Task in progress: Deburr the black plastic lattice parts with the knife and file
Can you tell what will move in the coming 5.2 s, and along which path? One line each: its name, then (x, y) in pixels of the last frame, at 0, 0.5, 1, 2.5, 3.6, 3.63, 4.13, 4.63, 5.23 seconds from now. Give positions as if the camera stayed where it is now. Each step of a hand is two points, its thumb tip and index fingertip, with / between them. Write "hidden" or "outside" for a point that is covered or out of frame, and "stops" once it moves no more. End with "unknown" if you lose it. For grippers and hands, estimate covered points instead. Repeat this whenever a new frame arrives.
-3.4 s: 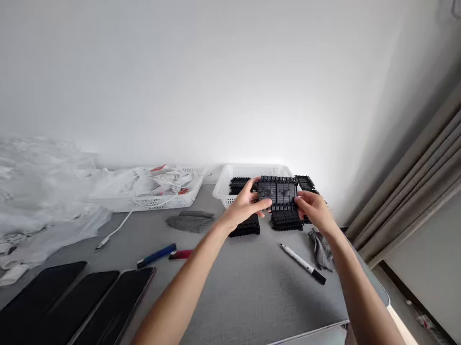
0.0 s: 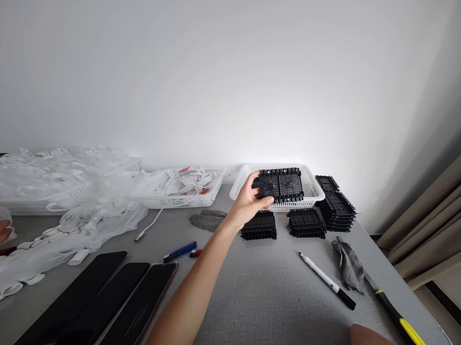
black plastic lattice part: (279, 186) (280, 180) (280, 178) (283, 178) (284, 177) (284, 177) (283, 180) (281, 177) (293, 178)
orange lighter: hidden (340, 170) (316, 175) (318, 175) (319, 175) (319, 175) (315, 176) (324, 174) (285, 192)
left hand: (276, 199)/(263, 172) (277, 195)/(261, 167) (276, 191)/(260, 166) (277, 196)/(268, 175) (274, 192)/(267, 174) (274, 192)/(267, 174) (276, 197)/(271, 180) (276, 194)/(268, 178) (280, 201)/(278, 181)

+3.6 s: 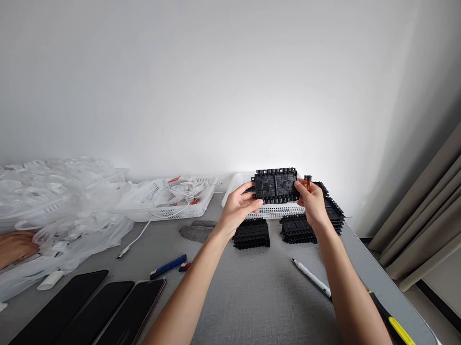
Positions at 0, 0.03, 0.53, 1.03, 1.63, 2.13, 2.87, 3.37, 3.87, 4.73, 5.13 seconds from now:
orange lighter: (307, 184) (307, 184) (304, 184) (311, 183) (276, 201) (277, 202) (304, 192) (281, 201) (291, 195) (306, 185) (305, 188)
left hand: (266, 201)/(259, 183) (266, 201)/(260, 183) (268, 206)/(263, 188) (268, 203)/(261, 187) (272, 209)/(270, 190) (270, 210)/(267, 190) (269, 205)/(260, 187) (273, 208)/(267, 190) (269, 200)/(259, 188) (272, 204)/(267, 191) (267, 204)/(264, 192)
right hand: (295, 182)/(295, 184) (295, 181)/(295, 184) (293, 183)/(292, 184) (314, 174)/(306, 190) (276, 193)/(278, 209) (277, 195)/(279, 208) (303, 185)/(304, 195) (280, 192)/(282, 206) unknown

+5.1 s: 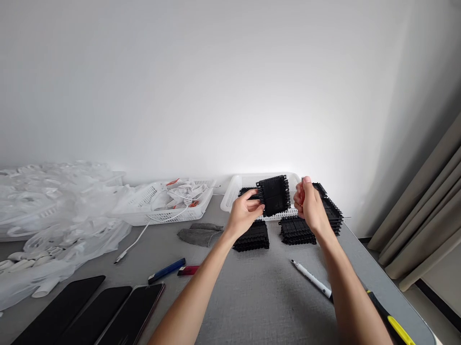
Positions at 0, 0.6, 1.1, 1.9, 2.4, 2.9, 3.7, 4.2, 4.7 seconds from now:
black plastic lattice part: (274, 195) (277, 191) (276, 191) (275, 191) (258, 186) (274, 191) stops
orange lighter: (303, 190) (279, 203) (285, 202) (287, 201) (295, 190) (306, 187) (272, 205) (276, 203) (297, 196)
left hand: (266, 206)/(262, 194) (267, 208)/(268, 195) (266, 207)/(267, 194) (268, 207)/(267, 194) (260, 199)/(252, 192) (268, 207)/(264, 191) (273, 211)/(267, 195) (271, 210)/(268, 195) (269, 208)/(264, 193)
right hand: (302, 179)/(301, 196) (277, 196)/(279, 208) (281, 193)/(283, 204) (283, 187)/(283, 202) (280, 187)/(285, 190) (291, 183)/(291, 187) (271, 199)/(275, 212) (275, 199)/(278, 209) (293, 190)/(296, 200)

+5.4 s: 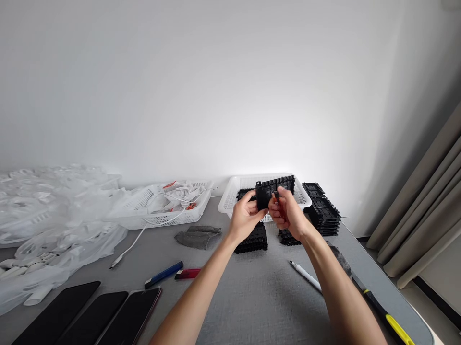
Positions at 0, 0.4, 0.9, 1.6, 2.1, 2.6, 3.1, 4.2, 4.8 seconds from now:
orange lighter: (279, 203) (293, 191) (305, 187) (284, 201) (284, 203) (284, 203) (305, 185) hidden (302, 189)
left hand: (272, 210)/(265, 194) (267, 203)/(256, 190) (266, 202)/(263, 196) (267, 206)/(264, 194) (270, 208)/(270, 196) (270, 208)/(270, 196) (265, 202)/(261, 193) (260, 198)/(258, 193) (256, 199)/(257, 200)
right hand: (276, 189)/(279, 207) (278, 189)/(289, 191) (289, 190)/(299, 190) (282, 189)/(282, 202) (282, 194)/(282, 204) (281, 194)/(281, 204) (288, 185)/(298, 193) unknown

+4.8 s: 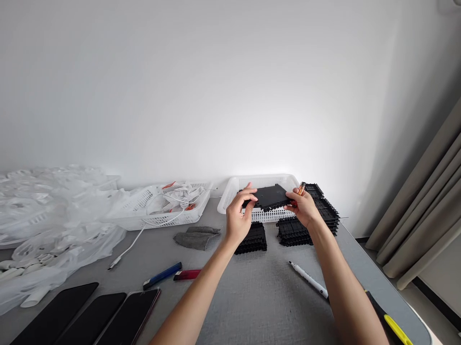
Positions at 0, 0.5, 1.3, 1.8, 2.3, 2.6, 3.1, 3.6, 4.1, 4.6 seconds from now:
black plastic lattice part: (271, 196) (266, 194) (269, 190) (267, 185) (273, 187) (273, 187) (266, 185) (269, 186) (267, 186) (270, 191)
orange lighter: (300, 190) (297, 190) (300, 185) (272, 211) (267, 211) (267, 210) (283, 204) (284, 204) (301, 186) (301, 187)
left hand: (255, 200)/(256, 201) (256, 196)/(247, 187) (259, 199)/(254, 191) (258, 198)/(251, 189) (261, 200)/(256, 190) (261, 200)/(256, 190) (255, 197)/(249, 187) stops
right hand: (285, 191)/(295, 193) (280, 192)/(293, 193) (294, 182)/(298, 195) (269, 199)/(271, 210) (265, 203)/(267, 213) (265, 203)/(266, 213) (282, 193)/(282, 205) (282, 196)/(283, 205) (291, 183)/(297, 193) (286, 191)/(298, 193)

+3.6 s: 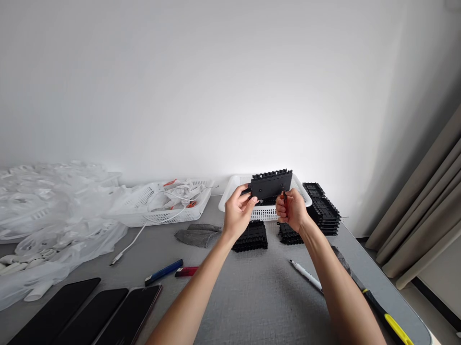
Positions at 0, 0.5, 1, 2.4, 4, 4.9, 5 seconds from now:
black plastic lattice part: (271, 185) (269, 185) (272, 189) (265, 191) stops
orange lighter: (286, 203) (304, 185) (304, 186) (321, 195) (353, 261) stops
flat file with black and yellow handle: (365, 291) (365, 291) (365, 291) (365, 291) (374, 299) (382, 273) (383, 269)
left hand: (258, 197)/(253, 187) (256, 196)/(251, 186) (255, 194)/(253, 187) (254, 194)/(247, 186) (253, 192)/(246, 185) stops
right hand: (283, 195)/(284, 203) (293, 182)/(299, 192) (288, 190)/(300, 192) (317, 198)/(321, 209) (377, 313)/(396, 332) unknown

